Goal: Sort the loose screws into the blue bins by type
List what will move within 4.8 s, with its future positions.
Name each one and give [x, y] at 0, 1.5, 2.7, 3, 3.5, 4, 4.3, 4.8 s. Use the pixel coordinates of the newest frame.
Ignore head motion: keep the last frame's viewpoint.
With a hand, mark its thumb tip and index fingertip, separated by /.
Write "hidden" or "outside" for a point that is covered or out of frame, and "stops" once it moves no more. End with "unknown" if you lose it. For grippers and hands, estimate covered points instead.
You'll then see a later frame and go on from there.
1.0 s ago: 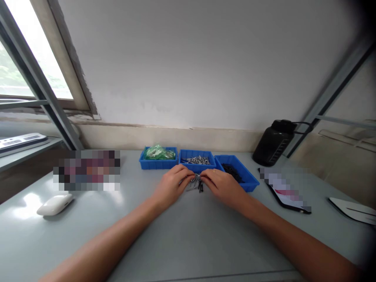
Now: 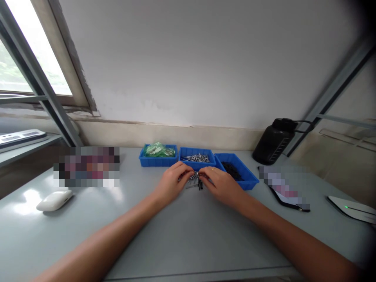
left hand: [191, 173]/[194, 175] [189, 173]/[190, 172] [187, 178]/[188, 182] [190, 177]/[192, 180] [192, 178]/[193, 180] [192, 178]/[194, 180] [192, 175]/[194, 178] [192, 176]/[193, 177]
right hand: [202, 178]/[199, 177] [201, 178]/[201, 183] [201, 186]/[195, 178] [200, 181]/[196, 180] [202, 179]/[199, 179] [202, 177]/[197, 177] stops

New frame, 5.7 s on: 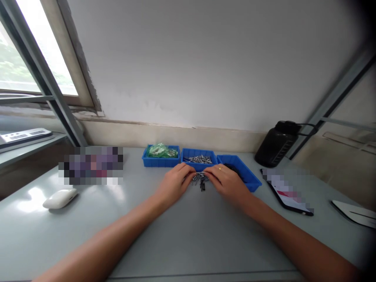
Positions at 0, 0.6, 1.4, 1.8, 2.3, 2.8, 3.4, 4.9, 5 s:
left hand: [194, 174]/[195, 176] [195, 176]/[195, 177] [195, 180]/[197, 181] [195, 179]/[195, 180] [195, 179]/[196, 181] [196, 181]/[197, 182] [196, 183]/[195, 185] [197, 181]/[197, 181] [196, 179]/[197, 179]
right hand: [207, 175]/[203, 175] [207, 175]/[204, 175] [205, 179]/[200, 179] [205, 176]/[201, 177] [205, 177]/[203, 179] [203, 185]/[203, 189] [203, 182]/[199, 182] [204, 180]/[201, 181] [206, 177]/[203, 178]

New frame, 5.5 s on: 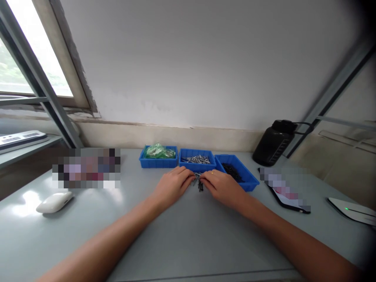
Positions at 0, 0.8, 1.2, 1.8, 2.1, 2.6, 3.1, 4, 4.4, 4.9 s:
left hand: [193, 177]/[193, 179] [192, 173]/[194, 175] [191, 172]/[194, 174] [190, 175]/[193, 172] [186, 179]/[187, 179] [188, 184]/[187, 185] stops
right hand: [203, 179]/[201, 183] [203, 178]/[200, 179] [201, 183]/[197, 180] [202, 183]/[201, 185] [203, 185]/[200, 186] [201, 187]/[196, 179] [200, 194]/[198, 192] [202, 190]/[198, 187] [209, 188]/[199, 187] [210, 185]/[202, 189]

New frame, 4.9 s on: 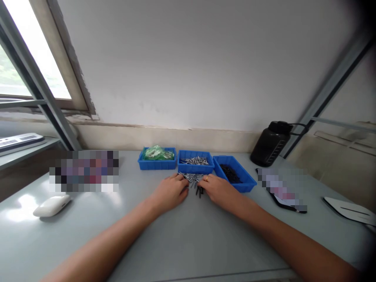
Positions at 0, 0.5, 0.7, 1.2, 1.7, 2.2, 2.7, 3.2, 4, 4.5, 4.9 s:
left hand: [187, 188]/[188, 188] [189, 188]/[190, 188] [193, 188]/[193, 188] [193, 181]/[188, 186] [192, 179]/[190, 183] [191, 178]/[191, 180] [191, 179]/[192, 181] [192, 179]/[193, 180] [191, 179]/[191, 180] [189, 177]/[191, 179] [186, 177]/[189, 178]
right hand: [209, 186]/[201, 190] [203, 184]/[197, 187] [199, 184]/[195, 186] [202, 178]/[199, 180] [203, 177]/[200, 179] [202, 179]/[200, 181] [203, 177]/[200, 178] [202, 180]/[201, 184] [202, 179]/[202, 182] [200, 187]/[198, 186] [200, 185]/[196, 182]

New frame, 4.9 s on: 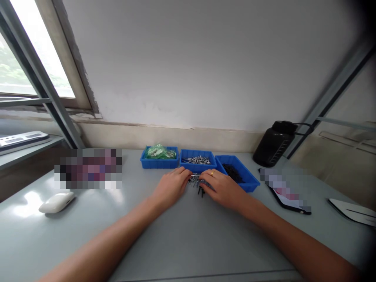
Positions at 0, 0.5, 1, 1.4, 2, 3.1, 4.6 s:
left hand: [188, 176]/[191, 178] [187, 175]/[189, 176] [186, 178]/[185, 180] [182, 181]/[184, 181] [180, 180]/[186, 183] [195, 184]/[201, 185] [194, 180]/[196, 180]
right hand: [203, 184]/[198, 182] [202, 186]/[198, 184] [203, 183]/[204, 185] [205, 179]/[202, 171] [201, 193]/[195, 190] [202, 184]/[200, 186] [202, 182]/[201, 184]

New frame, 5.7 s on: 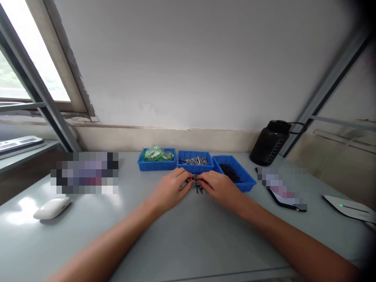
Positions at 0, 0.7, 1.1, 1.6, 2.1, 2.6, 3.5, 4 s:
left hand: [192, 181]/[194, 180] [192, 185]/[193, 185] [193, 183]/[195, 181] [192, 178]/[195, 179] [187, 179]/[190, 179] [180, 181]/[188, 179] [180, 165]/[181, 163] [181, 165]/[182, 163]
right hand: [200, 181]/[198, 183] [199, 184]/[196, 185] [202, 178]/[198, 179] [201, 178]/[198, 179] [215, 163]/[213, 164] [223, 170]/[220, 171] [187, 172]/[182, 170] [187, 203]/[186, 206]

